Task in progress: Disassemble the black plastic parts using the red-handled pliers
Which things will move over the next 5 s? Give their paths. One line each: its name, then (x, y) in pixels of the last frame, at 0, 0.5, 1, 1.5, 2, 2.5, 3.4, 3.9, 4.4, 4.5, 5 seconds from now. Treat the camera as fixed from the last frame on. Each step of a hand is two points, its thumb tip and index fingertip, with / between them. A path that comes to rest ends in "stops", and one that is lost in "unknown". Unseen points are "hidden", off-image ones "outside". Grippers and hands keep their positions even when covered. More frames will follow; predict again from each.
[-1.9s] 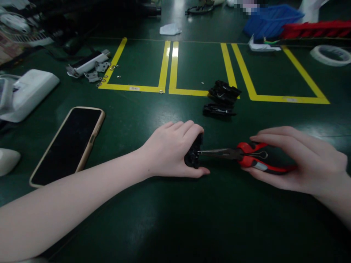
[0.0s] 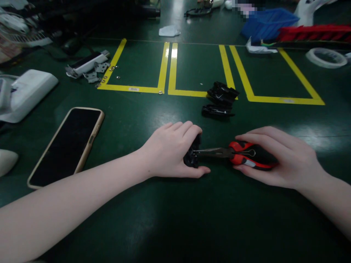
left hand: (209, 169)/(199, 137) (209, 169)/(199, 136) (209, 169)/(198, 136) (208, 167)/(198, 135) (205, 170)/(199, 134) (203, 165)/(196, 136) (207, 168)/(197, 138) stops
right hand: (235, 160)/(233, 142) (235, 160)/(235, 142) (237, 161)/(235, 141) (235, 161)/(237, 141) (235, 161)/(239, 142) (239, 159)/(247, 140) (239, 161)/(244, 142) (240, 160)/(245, 141) (239, 161)/(244, 141) (239, 161)/(244, 142) (238, 162)/(241, 143)

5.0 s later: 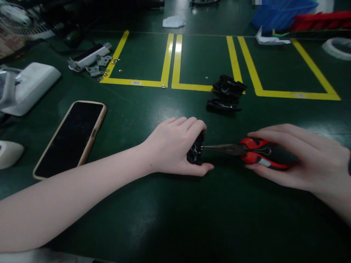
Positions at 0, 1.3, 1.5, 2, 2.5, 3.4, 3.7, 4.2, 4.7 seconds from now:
black plastic part: (196, 150) (196, 149) (196, 149) (196, 150) (196, 150) (197, 153) (197, 152) (198, 154) (198, 158)
left hand: (213, 166)/(202, 134) (211, 166)/(202, 133) (210, 166)/(202, 133) (210, 166)/(203, 133) (211, 166)/(203, 133) (208, 165)/(207, 136) (207, 164)/(207, 136) (207, 165)/(208, 137) (204, 168)/(209, 140)

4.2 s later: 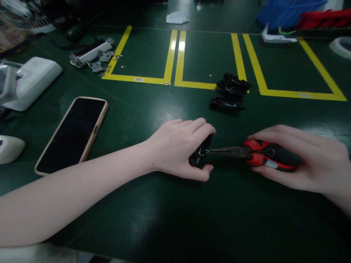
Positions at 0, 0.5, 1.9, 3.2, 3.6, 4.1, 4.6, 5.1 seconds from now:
red-handled needle-nose pliers: (254, 153) (255, 156) (266, 143) (252, 153) stops
black plastic part: (201, 153) (201, 156) (203, 142) (201, 150) (201, 150) (201, 149) stops
left hand: (210, 164)/(211, 136) (207, 167)/(213, 139) (204, 149)/(206, 134) (203, 158)/(207, 142) (210, 160)/(208, 141) (211, 162)/(207, 143) (210, 161)/(207, 144) (213, 160)/(207, 141)
right hand: (253, 162)/(249, 142) (251, 161)/(248, 141) (255, 150)/(264, 130) (247, 163)/(246, 140) stops

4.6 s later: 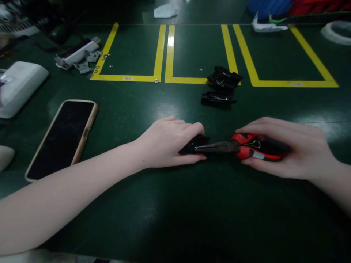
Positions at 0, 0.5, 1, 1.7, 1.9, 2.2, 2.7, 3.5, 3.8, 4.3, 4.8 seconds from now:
right hand: (240, 157)/(236, 136) (239, 157)/(238, 135) (252, 156)/(241, 133) (254, 152)/(240, 131) (252, 153)/(239, 133) (247, 153)/(236, 136) (245, 155)/(235, 135) (240, 158)/(236, 135) stops

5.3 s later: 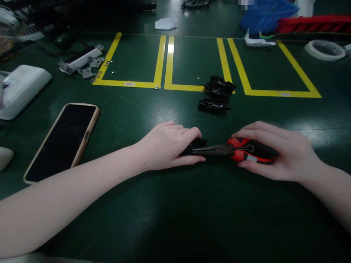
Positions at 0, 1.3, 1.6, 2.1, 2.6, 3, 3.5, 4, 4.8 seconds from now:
right hand: (235, 162)/(231, 140) (240, 160)/(233, 138) (236, 162)/(230, 141) (238, 159)/(230, 138) (234, 162)/(228, 139) (236, 157)/(233, 136) (237, 158)/(233, 137) (237, 158)/(231, 137) (242, 155)/(234, 135)

